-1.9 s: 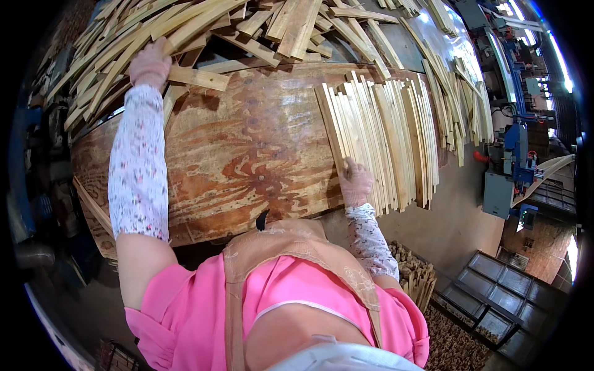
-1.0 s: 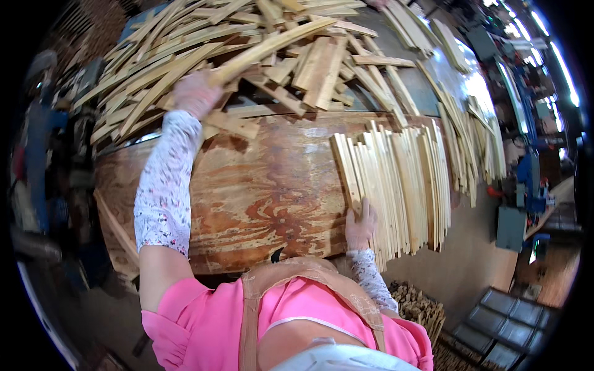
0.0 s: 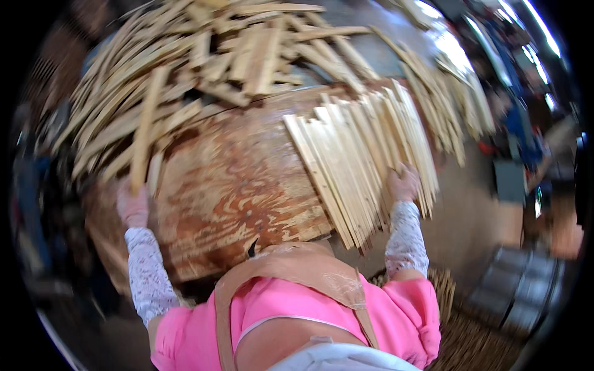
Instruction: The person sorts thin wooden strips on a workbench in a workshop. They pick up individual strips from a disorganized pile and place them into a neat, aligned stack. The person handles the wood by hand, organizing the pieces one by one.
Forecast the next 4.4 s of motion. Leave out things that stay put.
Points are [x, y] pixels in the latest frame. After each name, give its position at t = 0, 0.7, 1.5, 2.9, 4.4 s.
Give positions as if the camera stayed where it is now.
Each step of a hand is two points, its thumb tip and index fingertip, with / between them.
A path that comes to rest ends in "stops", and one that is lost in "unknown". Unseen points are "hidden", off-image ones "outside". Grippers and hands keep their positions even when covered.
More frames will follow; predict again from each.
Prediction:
pale wooden strip: [147, 126] [297, 158] [343, 149] hidden hidden
pale wooden strip: hidden [160, 128] [162, 134] [376, 146] hidden
left hand: [139, 185]/[131, 180] [271, 181]/[274, 161] [155, 147]/[155, 138] [266, 191]/[252, 179] [150, 137]/[154, 143]
right hand: [395, 170]/[403, 165] [344, 185]/[344, 170] [327, 149]/[331, 130] [380, 184]/[400, 172] [244, 161]/[247, 145]

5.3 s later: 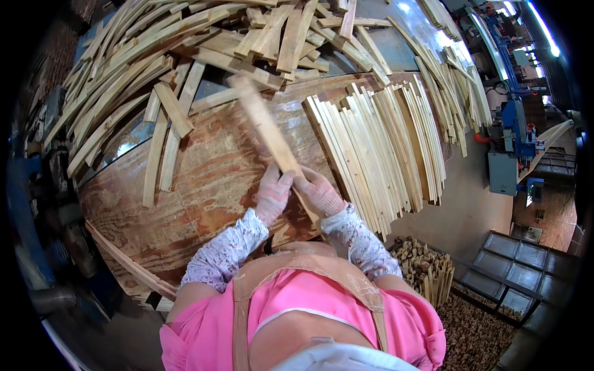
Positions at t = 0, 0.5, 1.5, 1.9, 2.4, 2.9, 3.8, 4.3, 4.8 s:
pale wooden strip: [277, 147] [346, 175] [329, 152] hidden hidden hidden hidden hidden hidden
pinkish wooden strip: hidden hidden [255, 134] [265, 147] [276, 141] [327, 170] [329, 176] hidden hidden
yellowish wooden strip: hidden hidden [266, 135] [279, 142] [323, 149] [367, 152] [244, 155] [188, 169] [200, 200]
left hand: [288, 171]/[284, 165] [262, 53]/[253, 35] [246, 213]/[263, 203] [274, 224]/[284, 215] [283, 158]/[277, 156] [341, 211]/[321, 193] [270, 223]/[272, 212] [229, 240]/[230, 230] [142, 260]/[138, 250]
right hand: [297, 181]/[295, 168] [354, 201]/[348, 191] [337, 186]/[344, 177] [273, 169]/[277, 155] [337, 191]/[332, 176] [372, 182]/[361, 159] [272, 199]/[257, 185] [230, 201]/[224, 182] [250, 205]/[239, 181]

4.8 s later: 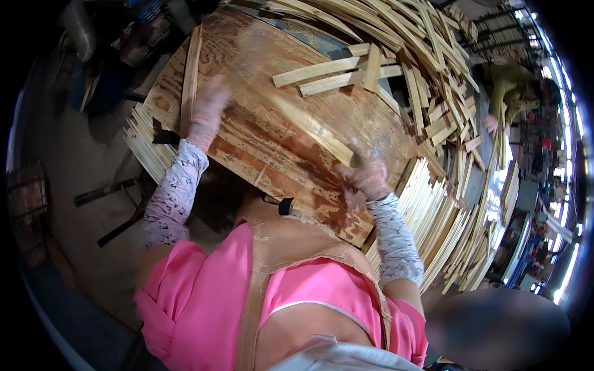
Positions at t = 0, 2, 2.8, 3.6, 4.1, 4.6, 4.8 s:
yellowish wooden strip: [313, 127] [155, 152] hidden hidden hidden hidden hidden
pale wooden strip: [348, 79] [348, 79] [345, 101] [382, 203] [392, 193] [393, 193] hidden
pale wooden strip: [318, 70] [318, 70] [333, 95] [344, 155] [367, 183] [384, 182] [396, 190]
left hand: [231, 99]/[234, 90] [149, 172]/[140, 173] [306, 127]/[305, 107] [325, 214]/[327, 207] [348, 236]/[346, 229] [385, 120]/[368, 105] [376, 130]/[372, 131]
right hand: [342, 169]/[350, 149] [270, 187]/[269, 177] [312, 176]/[313, 169] [366, 226]/[374, 222] [384, 195]/[388, 193] [369, 220]/[386, 215] [381, 204]/[398, 201]

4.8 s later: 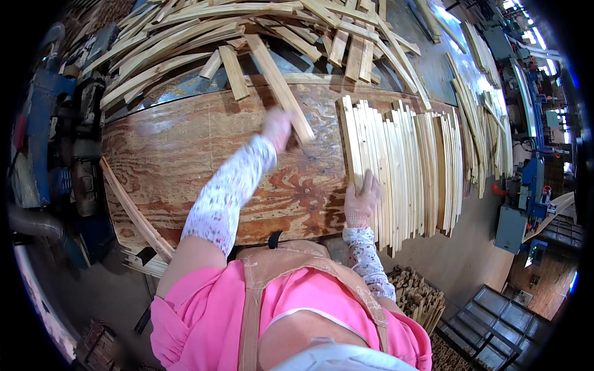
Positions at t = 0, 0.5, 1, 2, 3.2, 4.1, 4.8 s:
tan wooden strip: [280, 88] [322, 155] [425, 154] [419, 156] hidden hidden hidden
tan wooden strip: [234, 72] [235, 70] [303, 149] [316, 153] [415, 158] hidden hidden
pale wooden strip: [306, 79] [306, 79] [306, 79] [306, 79] [304, 84] [348, 150] hidden
pale wooden strip: [213, 63] [213, 63] [213, 63] [213, 63] [213, 63] [215, 60] [272, 149]
left hand: [288, 117]/[287, 118] [220, 73]/[234, 75] [291, 203]/[288, 201] [323, 212]/[323, 201] [248, 99]/[242, 97] [218, 72]/[201, 65] [252, 144]/[253, 151]
right hand: [346, 180]/[362, 164] [321, 174]/[328, 160] [425, 189]/[428, 183] [406, 182]/[424, 171] [412, 186]/[430, 177] [353, 192]/[360, 182] [282, 168]/[283, 158]

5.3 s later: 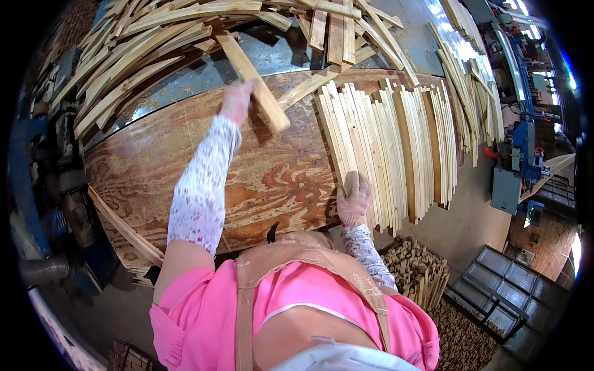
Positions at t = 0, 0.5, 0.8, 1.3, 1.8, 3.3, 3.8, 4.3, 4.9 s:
tan wooden strip: [252, 82] [378, 168] [439, 128] [431, 129] hidden hidden hidden hidden hidden
pinkish wooden strip: [317, 81] [317, 81] [317, 80] [293, 114] [321, 138] [425, 119] [432, 134] hidden hidden
pale wooden strip: hidden hidden hidden [350, 36] [350, 36] [346, 11] [358, 29] [424, 99] [435, 141]
pale wooden strip: hidden hidden hidden [291, 15] [291, 15] [291, 15] [291, 15] [291, 15] [351, 75]
left hand: [256, 83]/[257, 84] [310, 159]/[311, 143] [283, 113]/[281, 92] [246, 154]/[255, 156] [303, 195]/[304, 189] [341, 55]/[333, 31] [350, 71]/[338, 52] [347, 70]/[340, 46] [383, 131]/[379, 117]
right hand: [343, 185]/[353, 172] [355, 167]/[351, 153] [436, 151]/[442, 144] [430, 148]/[439, 137] [404, 139]/[416, 126] [428, 158]/[436, 147] [428, 163]/[443, 154] [426, 144]/[427, 133] [410, 125]/[415, 113]

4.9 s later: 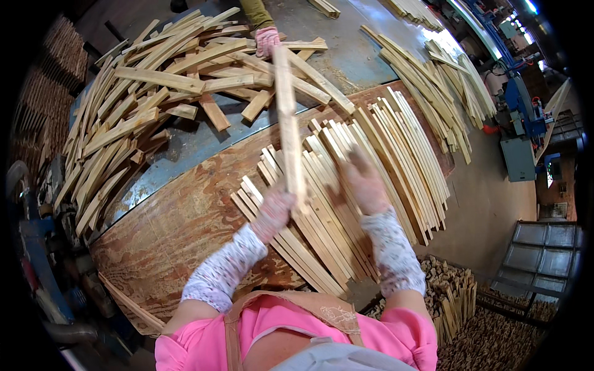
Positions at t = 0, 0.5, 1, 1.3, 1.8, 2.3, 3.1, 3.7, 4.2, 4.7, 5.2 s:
pale wooden strip: [289, 127] [352, 159] [332, 192] [265, 241] [286, 212] hidden hidden hidden hidden hidden hidden
reddish wooden strip: [211, 108] [211, 108] [213, 102] [195, 125] [215, 202] [255, 226] [283, 231] [283, 231] [283, 231] hidden hidden
knotty wooden strip: hidden hidden hidden hidden [207, 175] [222, 180] [276, 173] [394, 165] hidden hidden hidden
pale wooden strip: hidden hidden hidden hidden hidden hidden [166, 135] [166, 135] [162, 140] [195, 193] [248, 221]
left hand: [303, 193]/[305, 174] [302, 210]/[311, 194] [221, 107]/[215, 113] [204, 142]/[209, 149] [236, 261]/[237, 260] [211, 176]/[220, 178] [249, 204]/[256, 200] [219, 176]/[221, 178] [176, 142]/[180, 148] [237, 219]/[243, 218] [151, 112]/[161, 109]
right hand: [353, 165]/[360, 146] [390, 145]/[388, 124] [348, 237]/[353, 228] [297, 283]/[299, 272] [284, 254]/[290, 240] [258, 256]/[263, 240] [294, 218]/[303, 203] [408, 202]/[419, 190] [386, 181]/[395, 164] [222, 196]/[225, 186] [287, 250]/[292, 242]

